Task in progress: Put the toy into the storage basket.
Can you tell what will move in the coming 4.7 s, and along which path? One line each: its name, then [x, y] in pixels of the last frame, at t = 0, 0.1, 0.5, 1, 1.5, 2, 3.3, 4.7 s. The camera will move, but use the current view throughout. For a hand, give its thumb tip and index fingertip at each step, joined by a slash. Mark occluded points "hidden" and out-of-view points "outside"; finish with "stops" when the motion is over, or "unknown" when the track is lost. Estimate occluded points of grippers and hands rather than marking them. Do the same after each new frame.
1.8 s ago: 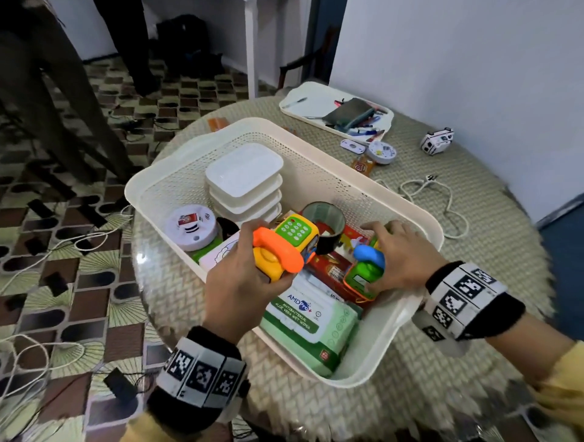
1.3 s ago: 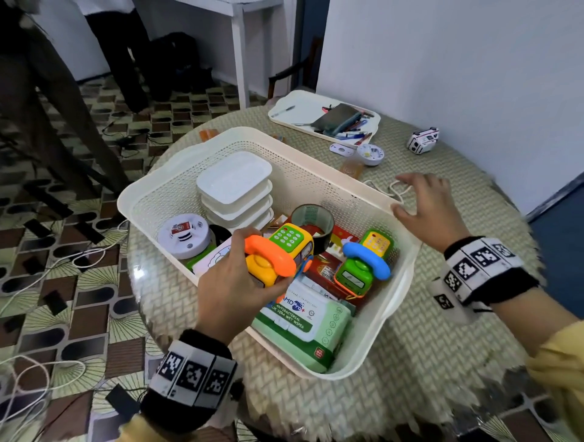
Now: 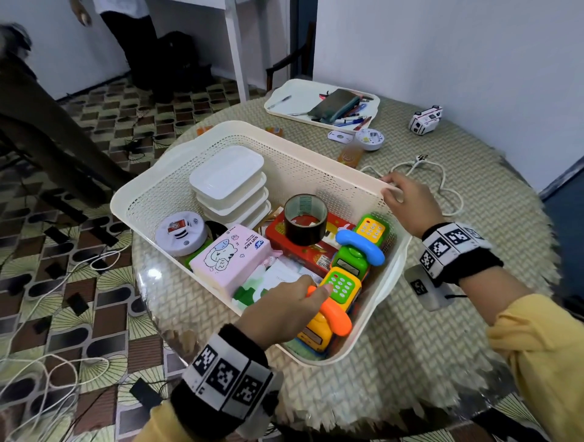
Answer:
yellow toy phone with orange handset: [330, 308] [330, 308] [329, 308] [318, 301] stops
left hand: [329, 284]/[314, 301] [324, 280]/[315, 291] [342, 295]/[319, 282] [304, 248]/[304, 254] [464, 264]/[460, 252] outside [526, 262]/[509, 256] [458, 182]/[448, 181]
right hand: [385, 192]/[380, 185] [384, 192]/[380, 185] [384, 192]/[381, 185] [380, 201]/[372, 190] [495, 257]/[485, 242] outside [575, 282]/[568, 274] [469, 154]/[458, 147]

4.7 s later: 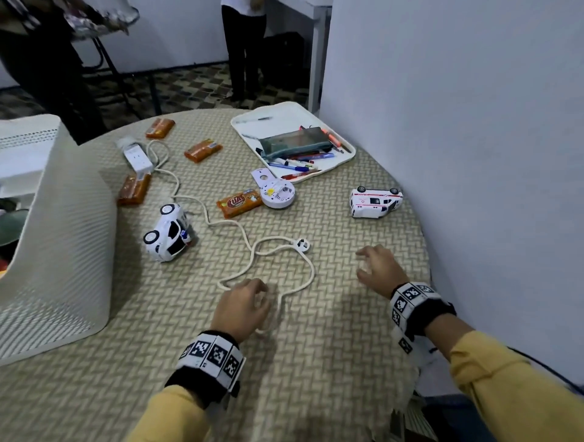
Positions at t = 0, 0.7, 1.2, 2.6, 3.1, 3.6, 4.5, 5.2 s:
white toy police car: [168, 233] [168, 233] [168, 233] [188, 279] [191, 282] [138, 329] outside outside
white toy ambulance: [375, 202] [355, 203] [316, 216] [275, 229] [273, 243] [231, 316] outside outside
left hand: [269, 294]/[267, 285] [239, 267]/[237, 262] [216, 261]/[213, 256] [202, 280]/[173, 273] [209, 294]/[177, 279] [149, 353]/[130, 316] outside outside
right hand: [359, 269]/[359, 253] [348, 212]/[351, 188] [303, 202]/[306, 199] [263, 237]/[270, 206] [255, 251]/[265, 219] [198, 324]/[230, 286] outside outside

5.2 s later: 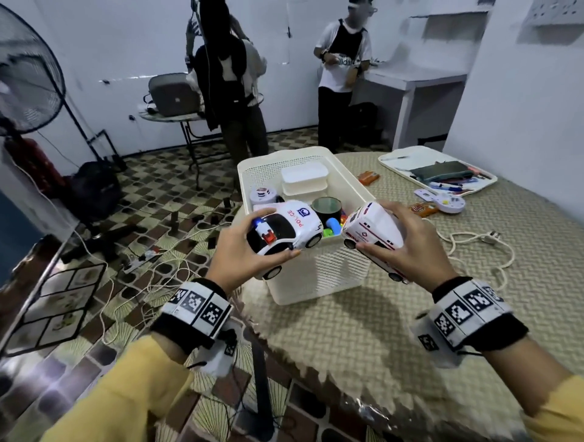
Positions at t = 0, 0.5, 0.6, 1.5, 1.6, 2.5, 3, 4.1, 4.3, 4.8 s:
white toy police car: [284, 230] [260, 180] [265, 182] [285, 227] [284, 226] [278, 227] stops
white toy ambulance: [375, 234] [328, 173] [326, 172] [336, 186] [336, 185] [336, 175] [319, 214] [318, 229] [319, 228] [327, 223]
black tape roll: [327, 210] [327, 210] [327, 210] [327, 210] [327, 210] [325, 210] [312, 199] [309, 202] [311, 202] [322, 206]
left hand: [294, 252]/[275, 212] [268, 197]/[255, 171] [272, 197]/[260, 173] [281, 235]/[285, 226] [280, 234]/[286, 227] [313, 216]/[343, 204] [305, 209]/[325, 190] [302, 212]/[323, 192] [305, 211]/[324, 191] [315, 213]/[333, 194]
right hand: [356, 246]/[371, 206] [316, 191]/[326, 157] [313, 187]/[323, 156] [323, 193]/[339, 173] [322, 193]/[338, 171] [323, 181]/[335, 158] [325, 213]/[309, 199] [308, 222]/[312, 218] [309, 224]/[310, 217] [332, 204]/[335, 200]

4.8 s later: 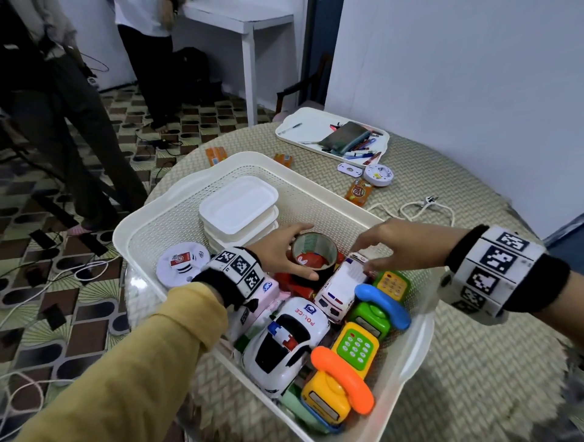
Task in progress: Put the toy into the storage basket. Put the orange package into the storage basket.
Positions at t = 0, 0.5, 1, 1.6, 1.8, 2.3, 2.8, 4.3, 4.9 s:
left hand: [314, 275]/[311, 227] [297, 239]/[291, 222] [259, 359]/[254, 333] outside outside outside outside [144, 161]/[153, 163] [199, 156]/[210, 156]
right hand: [361, 266]/[347, 250] [364, 247]/[352, 238] [332, 372]/[315, 369] outside outside outside/[60, 430] [34, 367]/[33, 356] [176, 174]/[180, 172] [212, 186]/[214, 181]

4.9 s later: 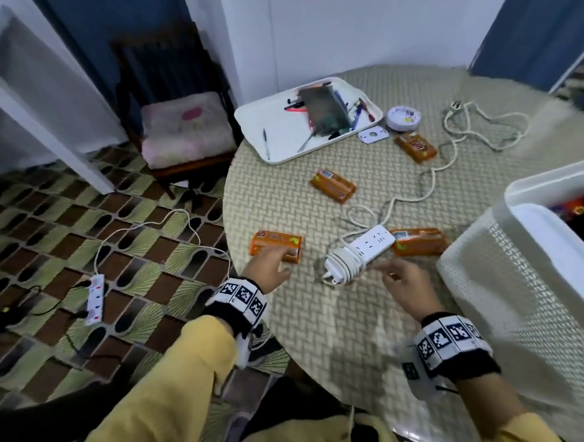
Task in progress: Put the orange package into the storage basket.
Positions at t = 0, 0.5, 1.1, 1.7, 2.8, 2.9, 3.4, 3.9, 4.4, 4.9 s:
orange package: [276, 245] [299, 243] [321, 217] [354, 189] outside outside outside outside outside outside
orange package: [418, 242] [413, 238] [406, 247] [421, 195] outside outside outside outside outside outside
left hand: [291, 267]/[296, 252] [299, 259]/[299, 233] [323, 227]/[320, 210] [369, 194]/[352, 174] outside outside outside outside outside/[580, 215] [572, 246]/[557, 224]
right hand: [383, 276]/[371, 269] [412, 250]/[407, 239] [411, 256]/[413, 231] [412, 190]/[432, 183] outside outside outside outside outside outside

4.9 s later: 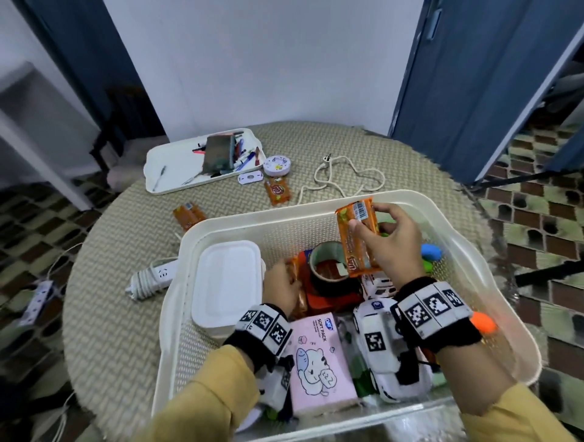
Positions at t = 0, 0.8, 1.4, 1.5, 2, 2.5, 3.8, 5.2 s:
orange package: [297, 284] [281, 298] [281, 298] [281, 298] [283, 295] [288, 297] [294, 290] [296, 291]
orange package: [359, 237] [353, 244] [321, 247] [305, 246] [237, 254] [233, 259] [234, 259] [238, 256]
left hand: [297, 283]/[295, 263] [288, 250]/[284, 232] [288, 235]/[286, 219] [290, 235]/[288, 218] [237, 241]/[225, 222] [232, 244]/[217, 226] [233, 246]/[217, 227] [245, 243]/[229, 221]
right hand: [352, 220]/[367, 205] [343, 225]/[357, 211] [315, 228]/[321, 214] [301, 225]/[307, 212] [280, 284]/[273, 269] [285, 289]/[282, 269] [279, 272]/[280, 263] [316, 282]/[299, 265]

